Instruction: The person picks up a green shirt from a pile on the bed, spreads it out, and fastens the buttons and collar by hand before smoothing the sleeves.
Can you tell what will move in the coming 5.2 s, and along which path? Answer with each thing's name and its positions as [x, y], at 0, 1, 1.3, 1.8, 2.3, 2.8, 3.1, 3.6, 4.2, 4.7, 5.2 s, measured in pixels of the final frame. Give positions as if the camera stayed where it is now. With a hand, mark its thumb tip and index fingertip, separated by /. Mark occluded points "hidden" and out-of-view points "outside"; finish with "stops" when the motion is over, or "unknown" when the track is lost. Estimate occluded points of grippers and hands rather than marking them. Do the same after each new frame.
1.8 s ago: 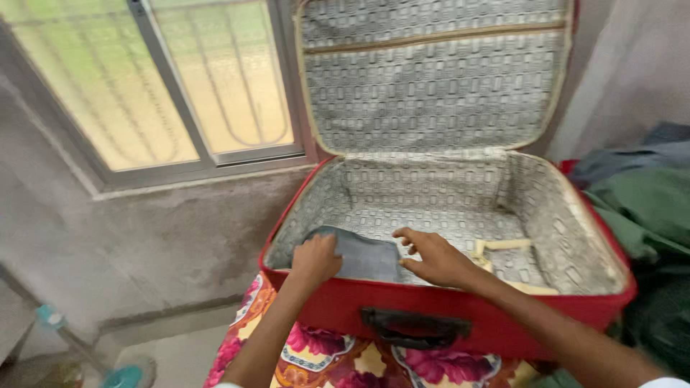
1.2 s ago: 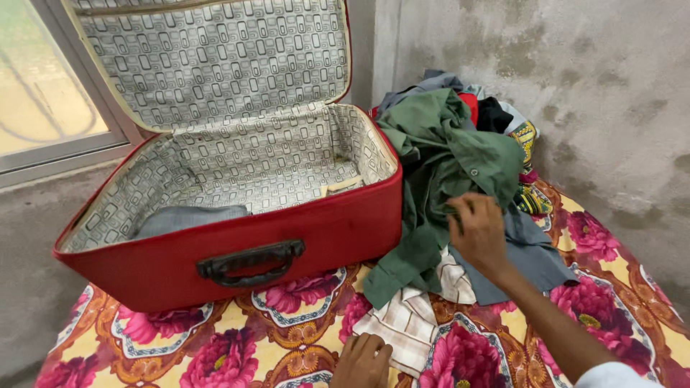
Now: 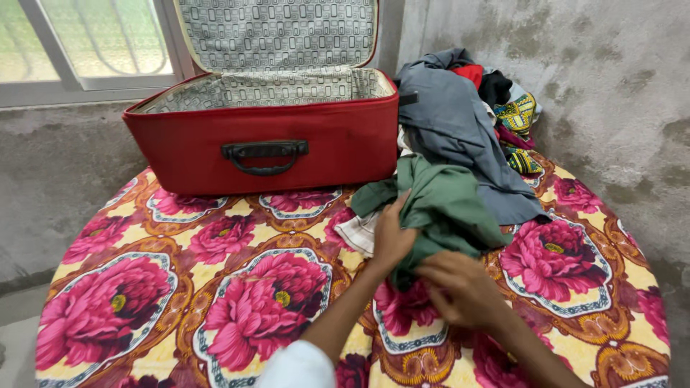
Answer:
green button-up shirt: [437, 210] [502, 359] [515, 380] outside outside outside outside outside outside outside outside
left hand: [418, 219]/[409, 186] [456, 361]/[443, 303] outside/[478, 345] outside outside/[455, 347] outside/[456, 383] outside outside [306, 340]/[312, 327] outside outside
right hand: [431, 286]/[419, 269] outside [597, 373]/[588, 338] outside outside outside outside outside outside outside outside

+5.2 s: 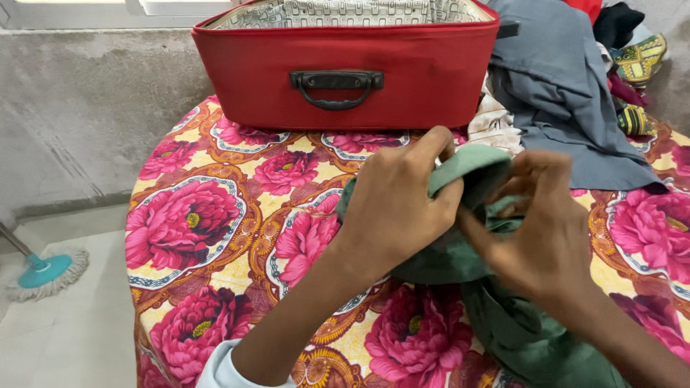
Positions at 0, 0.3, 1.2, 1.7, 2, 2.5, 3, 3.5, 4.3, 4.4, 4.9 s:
green button-up shirt: [485, 259] [494, 242] [503, 253] [508, 239] [503, 239] [503, 250] [498, 244] [493, 237] [505, 221] [520, 210] [568, 282]
left hand: [458, 175]/[453, 153] [397, 196]/[420, 158] [482, 268]/[460, 175] [414, 189]/[427, 178] [399, 169]/[403, 158] [434, 241]/[419, 217] [387, 174]/[393, 165] [398, 143]/[382, 141] [485, 184]/[472, 144] [489, 201]/[453, 126] [552, 351]/[568, 308]
right hand: [468, 215]/[521, 170] [582, 160]/[603, 147] [513, 175]/[534, 147] [580, 161]/[599, 135] [589, 162]/[589, 139] [585, 162]/[593, 145] [592, 171]/[591, 157] [563, 180]/[564, 164] [532, 177]/[542, 156] [555, 165]/[566, 146] [564, 156]/[571, 139]

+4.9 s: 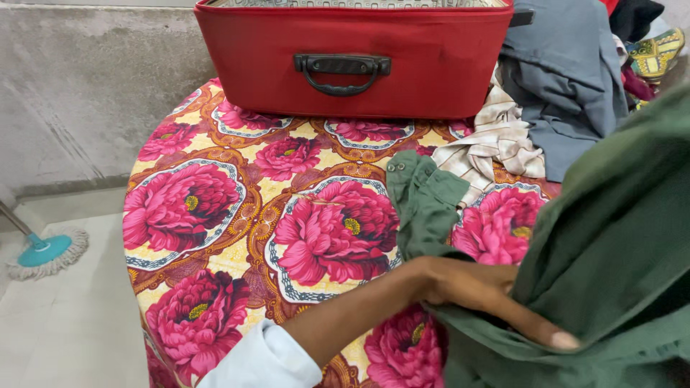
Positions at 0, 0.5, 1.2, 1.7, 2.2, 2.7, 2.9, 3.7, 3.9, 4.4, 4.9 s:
green button-up shirt: [582, 280] [487, 182] [376, 259] [375, 261] [376, 261] [372, 266] [371, 263] [374, 262] [374, 261] [374, 259] [369, 258]
left hand: [568, 351]/[580, 307] [422, 313]/[414, 169] [472, 231]/[459, 203] [468, 225]/[458, 201] [464, 223]/[453, 203] [448, 226]/[449, 211] [449, 226]/[451, 209] [448, 223]/[452, 211] [459, 223]/[450, 216] [447, 218]/[439, 202] [444, 223]/[435, 198]
right hand: [584, 151]/[592, 133] [601, 145]/[610, 128] [482, 213]/[499, 164] [475, 213]/[472, 183] [474, 217]/[480, 177] [464, 231]/[466, 191] [464, 230]/[465, 196] [464, 228]/[465, 202] [459, 232]/[461, 203] [455, 234]/[458, 203] [455, 229]/[461, 218]

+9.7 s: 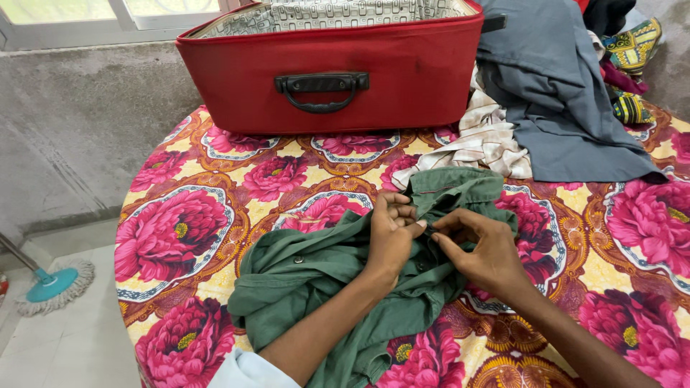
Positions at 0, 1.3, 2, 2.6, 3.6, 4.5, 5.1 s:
left hand: [424, 224]/[407, 201] [437, 236]/[434, 217] [429, 209]/[425, 206] [419, 223]/[421, 209] [401, 238]/[403, 226] [423, 236]/[427, 226] [422, 232]/[422, 224]
right hand: [438, 238]/[438, 227] [479, 195]/[469, 197] [431, 241]/[432, 239] [452, 225]/[450, 222] [430, 249]/[439, 240] [437, 240]/[439, 229] [441, 238]/[438, 229]

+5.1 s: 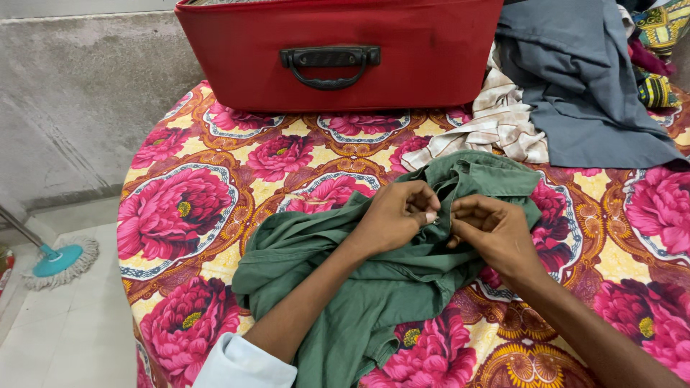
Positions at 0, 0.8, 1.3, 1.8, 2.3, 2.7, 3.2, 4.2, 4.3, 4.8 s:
green button-up shirt: [370, 261] [369, 261] [370, 262] [369, 262] [370, 263] [372, 263] [372, 263] [391, 247] [391, 247] [417, 237]
left hand: [432, 216]/[433, 208] [441, 220]/[433, 206] [432, 212]/[428, 190] [434, 216]/[430, 186] [430, 211]/[421, 170] [435, 211]/[431, 173] [427, 209]/[439, 175] [417, 217]/[418, 143] [398, 209]/[413, 137] [382, 202]/[378, 128]
right hand: [452, 223]/[450, 213] [443, 227]/[443, 215] [443, 226]/[442, 215] [446, 226]/[445, 218] [445, 226]/[442, 221] [448, 220]/[444, 215] [438, 227]/[446, 206] [455, 238]/[473, 143] [456, 245]/[466, 147] [590, 207]/[572, 194]

